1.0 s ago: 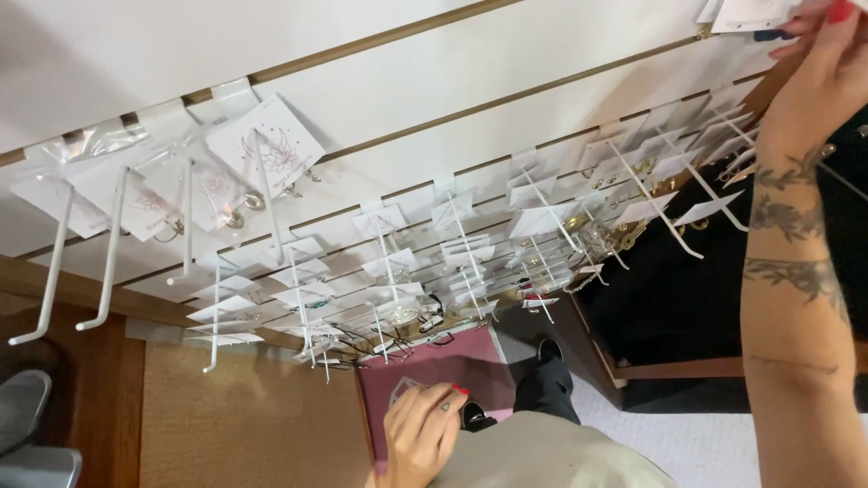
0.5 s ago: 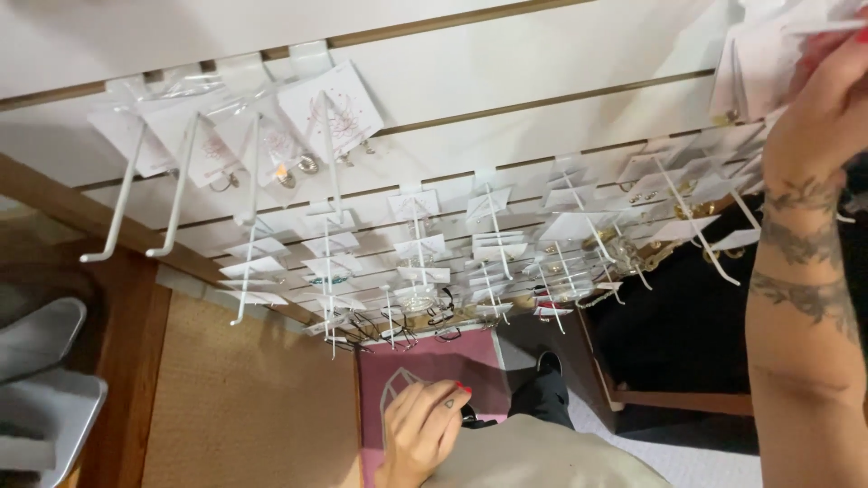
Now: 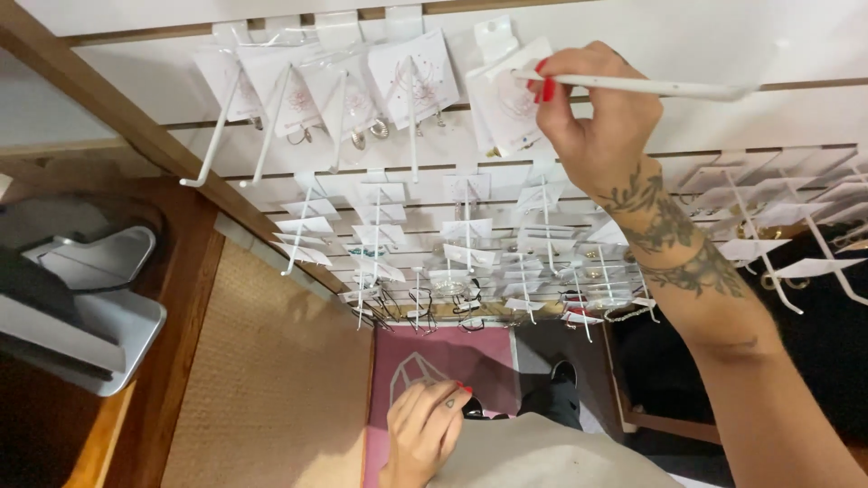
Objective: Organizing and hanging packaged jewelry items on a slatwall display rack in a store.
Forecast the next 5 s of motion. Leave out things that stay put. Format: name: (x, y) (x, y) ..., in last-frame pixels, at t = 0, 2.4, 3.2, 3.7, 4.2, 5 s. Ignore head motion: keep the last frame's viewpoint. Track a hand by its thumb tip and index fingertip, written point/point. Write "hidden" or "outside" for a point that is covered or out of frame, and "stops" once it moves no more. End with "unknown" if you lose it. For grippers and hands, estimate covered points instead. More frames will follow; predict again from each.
white hook with gold earring cards: (513, 98) (482, 70) stops
white hook with navy hoop earring cards: hidden outside (544, 79) (561, 67) stops
left hand: (456, 401)/(466, 394) (494, 382)/(509, 377) (479, 393)/(496, 387) (483, 391)/(496, 384) (487, 389)/(496, 386) (501, 394)/(504, 396)
right hand: (559, 71)/(544, 69) outside (575, 48)/(558, 63) (581, 55)/(562, 67) (582, 152)/(613, 128) (598, 39)/(579, 41)

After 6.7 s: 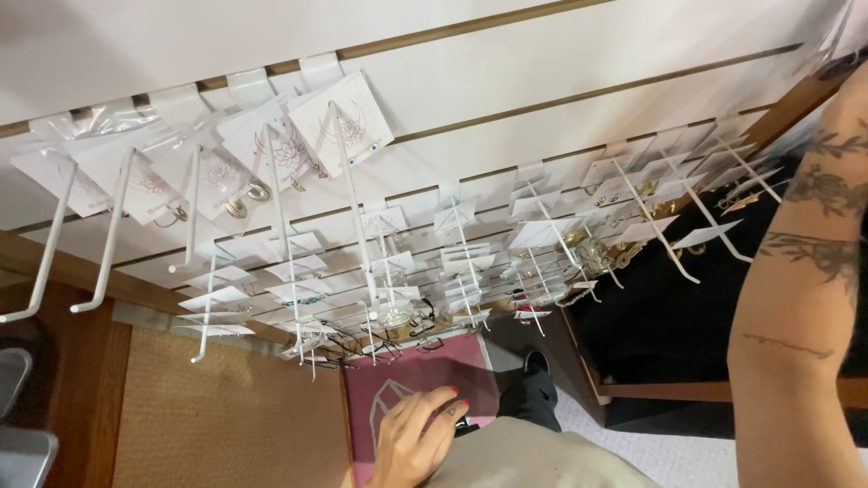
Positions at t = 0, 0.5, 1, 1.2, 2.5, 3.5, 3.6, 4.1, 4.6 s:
white hook with small drop earring cards: (271, 145) (271, 145) (271, 145) (271, 145) (271, 145) (271, 145) (271, 145) (261, 133) (397, 120)
white hook with gold earring cards: (340, 123) (340, 123) (340, 123) (340, 123) (726, 75) (739, 44) stops
left hand: (459, 404)/(448, 414) (459, 404)/(444, 414) (443, 404)/(447, 404) (441, 401)/(443, 402) (445, 415)/(447, 417) (442, 412)/(450, 412) (445, 411)/(444, 414) (422, 424)/(418, 428) (423, 418)/(428, 417)

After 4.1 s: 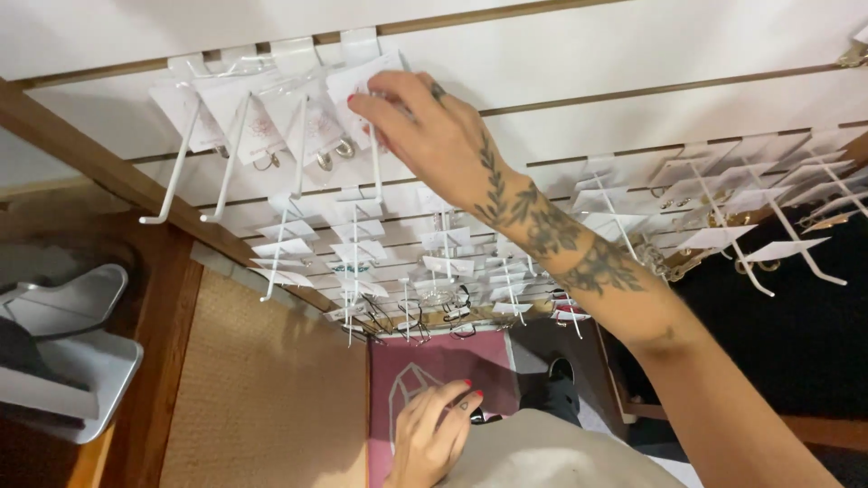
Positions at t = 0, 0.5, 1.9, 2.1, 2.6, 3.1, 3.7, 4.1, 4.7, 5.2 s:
white hook with bagged thick silver hoop cards: (306, 121) (306, 121) (306, 121) (306, 121) (306, 121) (302, 117) (714, 97) (840, 54) (816, 40) (827, 48)
white hook with small drop earring cards: (368, 98) (510, 91) outside outside outside stops
left hand: (472, 402)/(468, 405) (473, 396)/(478, 396) (506, 390)/(488, 406) (502, 391)/(487, 404) (476, 397)/(471, 402) (442, 411)/(451, 404) (482, 386)/(492, 387) (498, 378)/(509, 381) (492, 383)/(498, 385) (464, 401)/(472, 401)
right hand: (383, 117)/(363, 102) (533, 61)/(521, 62) outside outside (428, 180)/(428, 159) (304, 81)/(296, 88) (759, 60)/(756, 60) outside (850, 36)/outside (454, 178)/(463, 166)

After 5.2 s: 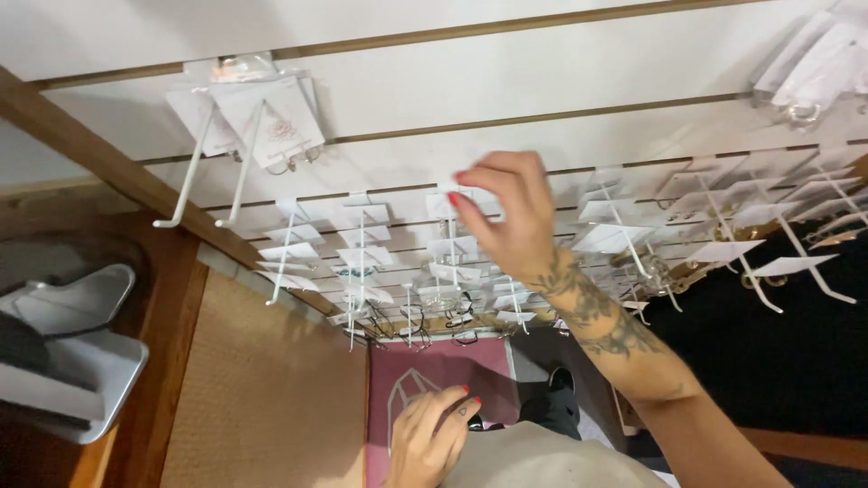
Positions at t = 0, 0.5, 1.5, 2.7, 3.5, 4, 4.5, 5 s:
white hook with small dark earring cards: (202, 123) (202, 123) (202, 123) (202, 123) (197, 148) (562, 146) (700, 73) (709, 77)
white hook with bagged thin hoop earring cards: (270, 119) (252, 124) (698, 145) (819, 58) stops
left hand: (464, 408)/(473, 408) (423, 447)/(425, 438) (475, 411)/(489, 413) (474, 402)/(488, 403) (414, 449)/(419, 440) (437, 422)/(449, 416) (471, 407)/(468, 408) (480, 400)/(474, 405)
right hand: (459, 185)/(469, 174) (277, 106)/(247, 113) (727, 104)/(723, 109) (679, 165)/(702, 146) (176, 123)/(179, 127) (590, 117)/(571, 121) (768, 37)/(732, 31) (715, 117)/(750, 80)

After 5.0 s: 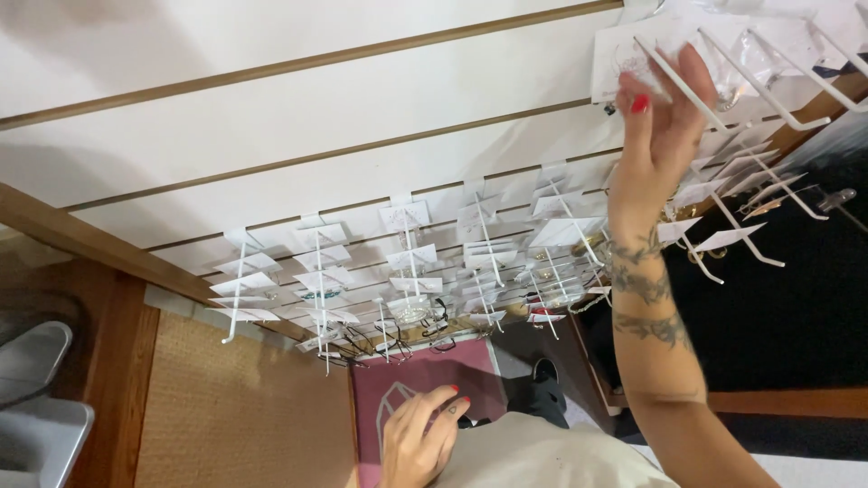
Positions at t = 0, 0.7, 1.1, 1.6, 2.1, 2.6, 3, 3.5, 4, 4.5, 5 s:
white hook with small dark earring cards: (631, 65) (653, 51) (653, 37) (569, 113) (177, 200) (142, 155) (138, 140) stops
white hook with bagged thin hoop earring cards: (705, 54) (705, 54) (705, 54) (705, 54) (705, 54) (705, 54) (705, 54) (705, 54) (697, 32) (598, 116) (241, 157)
left hand: (459, 405)/(454, 411) (603, 136)/(629, 121) (633, 49)/(682, 42) (569, 104)/(575, 84) (162, 191)/(146, 185) (106, 134)/(95, 124) (121, 142)/(109, 133) (464, 212)/(448, 199) (669, 42)/(722, 32) (588, 112)/(597, 94) (227, 141)/(226, 139)
right hand: (643, 103)/(669, 65) (615, 404)/(574, 386) (618, 410)/(587, 404) (583, 388)/(559, 389) (523, 390)/(506, 389) (529, 385)/(516, 385) (528, 383)/(517, 385) (526, 384)/(518, 387) (578, 386)/(563, 387) (570, 369)/(558, 373) (533, 361)/(525, 369)

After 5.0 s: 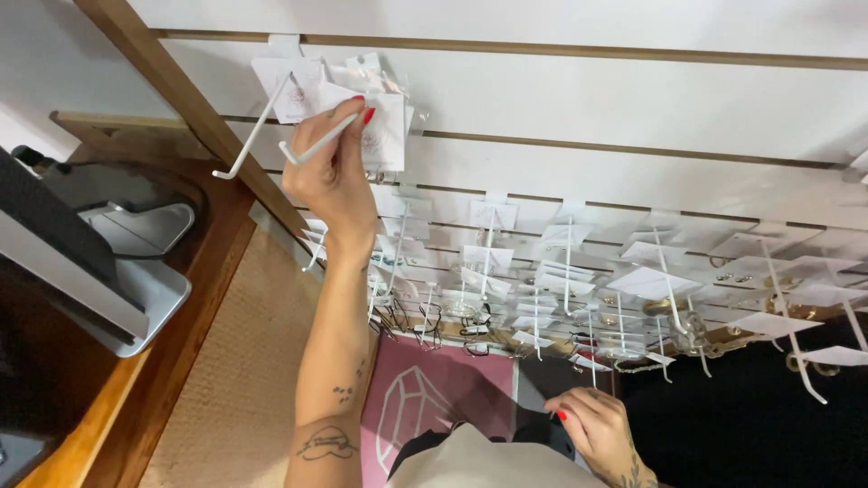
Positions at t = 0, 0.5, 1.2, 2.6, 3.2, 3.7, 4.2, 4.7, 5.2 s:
white hook with bagged thin hoop earring cards: (369, 127) (366, 101) (356, 97) stops
white hook with bagged thick silver hoop cards: (859, 163) (859, 163) (859, 163) (607, 214) (444, 123) (439, 105) (428, 112) stops
left hand: (361, 109)/(362, 107) (354, 78)/(356, 72) (543, 272)/(530, 264) (621, 201)/(623, 193) (427, 98)/(438, 98) (423, 107)/(438, 97) (530, 242)/(527, 237) outside outside
right hand: (562, 406)/(550, 410) (568, 409)/(559, 415) (575, 415)/(565, 417) (596, 416)/(584, 419) (554, 416)/(552, 420) (553, 414)/(552, 421) (554, 413)/(555, 420) (618, 447)/(604, 452) (642, 441)/(626, 448)

